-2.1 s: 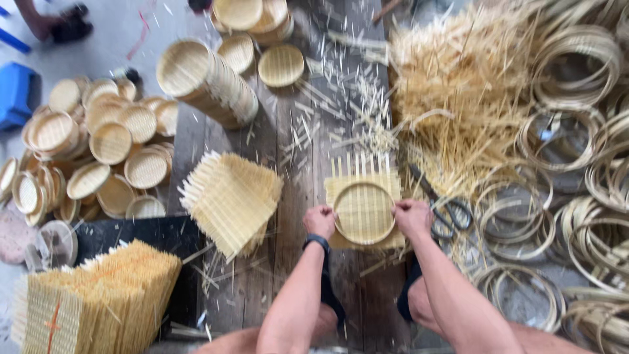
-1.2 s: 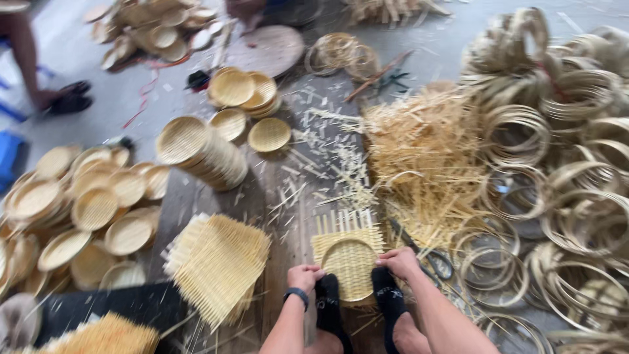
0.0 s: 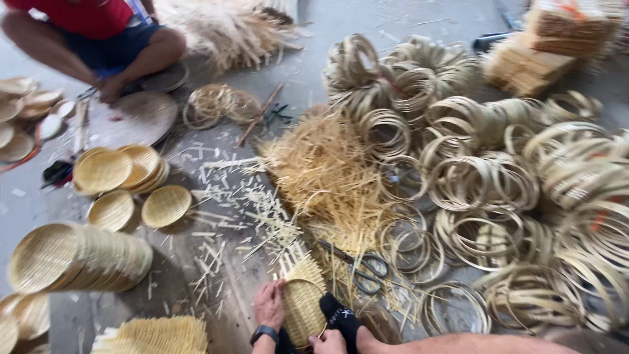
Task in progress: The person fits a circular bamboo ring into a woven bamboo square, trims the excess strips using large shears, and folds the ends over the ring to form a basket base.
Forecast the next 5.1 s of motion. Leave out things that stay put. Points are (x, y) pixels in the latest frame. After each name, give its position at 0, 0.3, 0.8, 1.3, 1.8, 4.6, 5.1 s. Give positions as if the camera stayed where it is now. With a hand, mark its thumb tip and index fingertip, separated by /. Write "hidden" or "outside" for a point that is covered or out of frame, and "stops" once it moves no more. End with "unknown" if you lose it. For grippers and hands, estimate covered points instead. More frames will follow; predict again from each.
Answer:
woven bamboo square: (302, 305) (300, 312) (291, 320) (293, 325) (283, 315) (284, 304) (283, 304)
bamboo ring: (303, 311) (301, 319) (290, 317) (293, 325) (282, 316) hidden hidden
large metal shears: (358, 265) (358, 265) (358, 265) (358, 265) (348, 270) hidden (335, 285)
round wooden mold with block handle: hidden hidden hidden hidden (282, 315) (293, 305) (291, 306)
left hand: (281, 284)/(281, 283) (277, 288)/(277, 289) (274, 292)/(275, 296) (287, 306)/(281, 297) (291, 350)/(290, 343) (310, 312)/(282, 297) (304, 314)/(275, 296)
right hand: (308, 337)/(313, 336) outside (284, 289)/(286, 289) (317, 278)/(320, 282) (362, 283)/(364, 276) unknown

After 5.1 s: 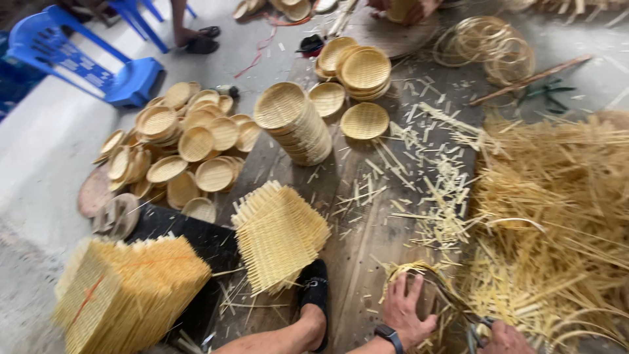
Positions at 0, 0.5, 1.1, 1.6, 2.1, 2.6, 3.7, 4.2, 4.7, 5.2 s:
woven bamboo square: (418, 290) (409, 298) (411, 292) (409, 294) (408, 297) (409, 301) (403, 303) (404, 307) (400, 303) (398, 307)
bamboo ring: hidden hidden (415, 300) (408, 300) (408, 302) (408, 304) (402, 305) stops
large metal shears: (470, 317) (472, 332) (470, 326) (460, 319) (458, 321) (454, 321) (462, 324) (455, 329) (484, 320) (448, 334)
round wooden mold with block handle: (425, 300) (416, 305) (420, 299) (412, 300) (411, 302) (412, 304) (404, 306) stops
left hand: (431, 319)/(416, 277) (414, 325)/(426, 290) (434, 314)/(404, 277) (424, 316)/(398, 272) (405, 327)/(418, 283) (418, 326)/(404, 273) (404, 336)/(422, 307) (388, 341)/(423, 324) (408, 333)/(412, 298) (428, 323)/(401, 282)
right hand: (482, 335)/(496, 329) (481, 345)/(496, 343) (469, 339)/(489, 329) (458, 340)/(482, 330) (455, 336)/(483, 331) (455, 336)/(479, 328) (463, 335)/(484, 343) (469, 341)/(478, 346) (465, 327)/(477, 335) outside

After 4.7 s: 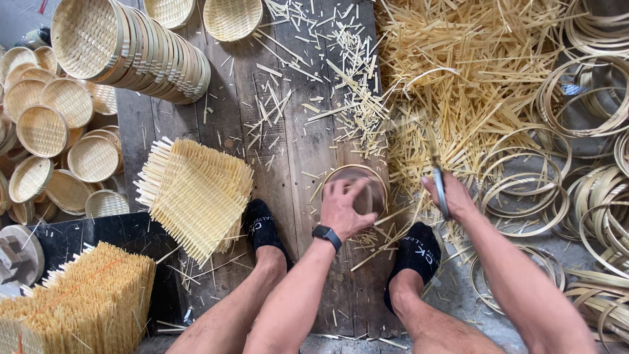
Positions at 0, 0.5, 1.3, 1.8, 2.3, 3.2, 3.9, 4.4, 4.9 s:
woven bamboo square: (355, 195) (355, 200) hidden hidden hidden (362, 197) (228, 48) (232, 25) (232, 25)
bamboo ring: (355, 196) (355, 200) (367, 209) (365, 211) (360, 201) (362, 197) (228, 48) (232, 25) (232, 25)
large metal shears: (436, 172) (408, 200) (451, 182) stops
round wooden mold with block handle: (357, 196) (356, 199) (366, 211) (366, 212) (359, 198) (377, 208) (399, 213) (366, 205) (351, 198)
left hand: (370, 219)/(364, 185) (384, 203)/(348, 176) (361, 178)/(357, 175) (335, 205)/(331, 201) (338, 215)/(343, 215) (347, 201)/(350, 188) (261, 120)/(275, 128) (344, 201)/(345, 200) (229, 230)/(191, 196)
right hand: (422, 184)/(435, 183) (417, 213)/(436, 203) (389, 201)/(393, 201) (391, 213)/(392, 213) (385, 216)/(381, 218) (372, 215)/(374, 205) (416, 219)/(403, 207) (392, 205)/(382, 202) (374, 208)/(371, 212)

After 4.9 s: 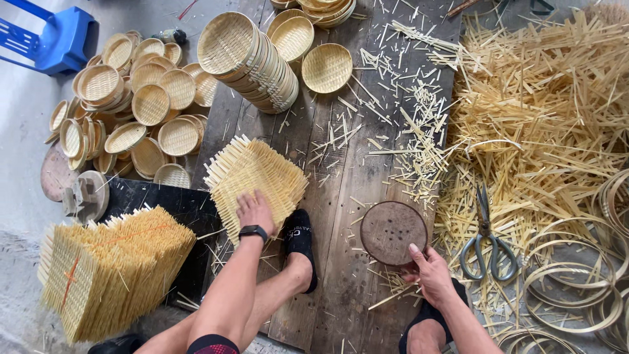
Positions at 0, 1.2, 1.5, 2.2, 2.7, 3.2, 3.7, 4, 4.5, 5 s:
woven bamboo square: (258, 189) (398, 230) (414, 232) (418, 221) stops
bamboo ring: hidden hidden hidden (593, 289) (582, 245) (479, 302) (430, 254) (439, 225) (436, 207) (431, 218)
left hand: (276, 227)/(256, 188) (366, 229)/(359, 223) (374, 230)/(369, 223) (353, 206)/(328, 189) (508, 249)/(517, 228) (436, 195)/(437, 234) (401, 191)/(411, 236) (379, 173)/(403, 194) (377, 164)/(380, 184) (392, 178)/(392, 190)
right hand: (414, 248)/(409, 252) (419, 245)/(425, 241) (433, 246)/(444, 240) (568, 279)/(579, 281) outside (454, 248)/(446, 233) (440, 235)/(424, 221) (465, 195)/(465, 186) (505, 164)/(494, 192) (487, 168)/(486, 196)

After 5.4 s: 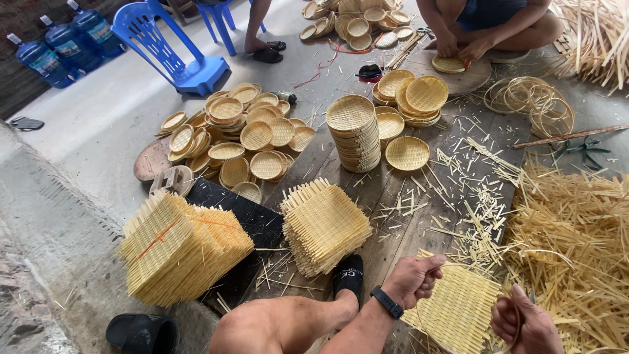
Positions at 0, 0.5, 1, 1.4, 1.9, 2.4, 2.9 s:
bamboo ring: (468, 307) (469, 299) (459, 300) (450, 292) (428, 308) (423, 313) (421, 313)
left hand: (443, 259)/(436, 275) (429, 252)/(429, 271) (418, 255)/(419, 273) (406, 249)/(412, 260) (396, 288)/(395, 284) (396, 295)/(393, 289) (393, 294)/(390, 289)
right hand: (514, 286)/(514, 312) (523, 290)/(512, 307) (515, 293)/(500, 304) (491, 294)/(484, 293) (458, 316)/(465, 315) (455, 327)/(461, 328) (454, 326)/(459, 327)

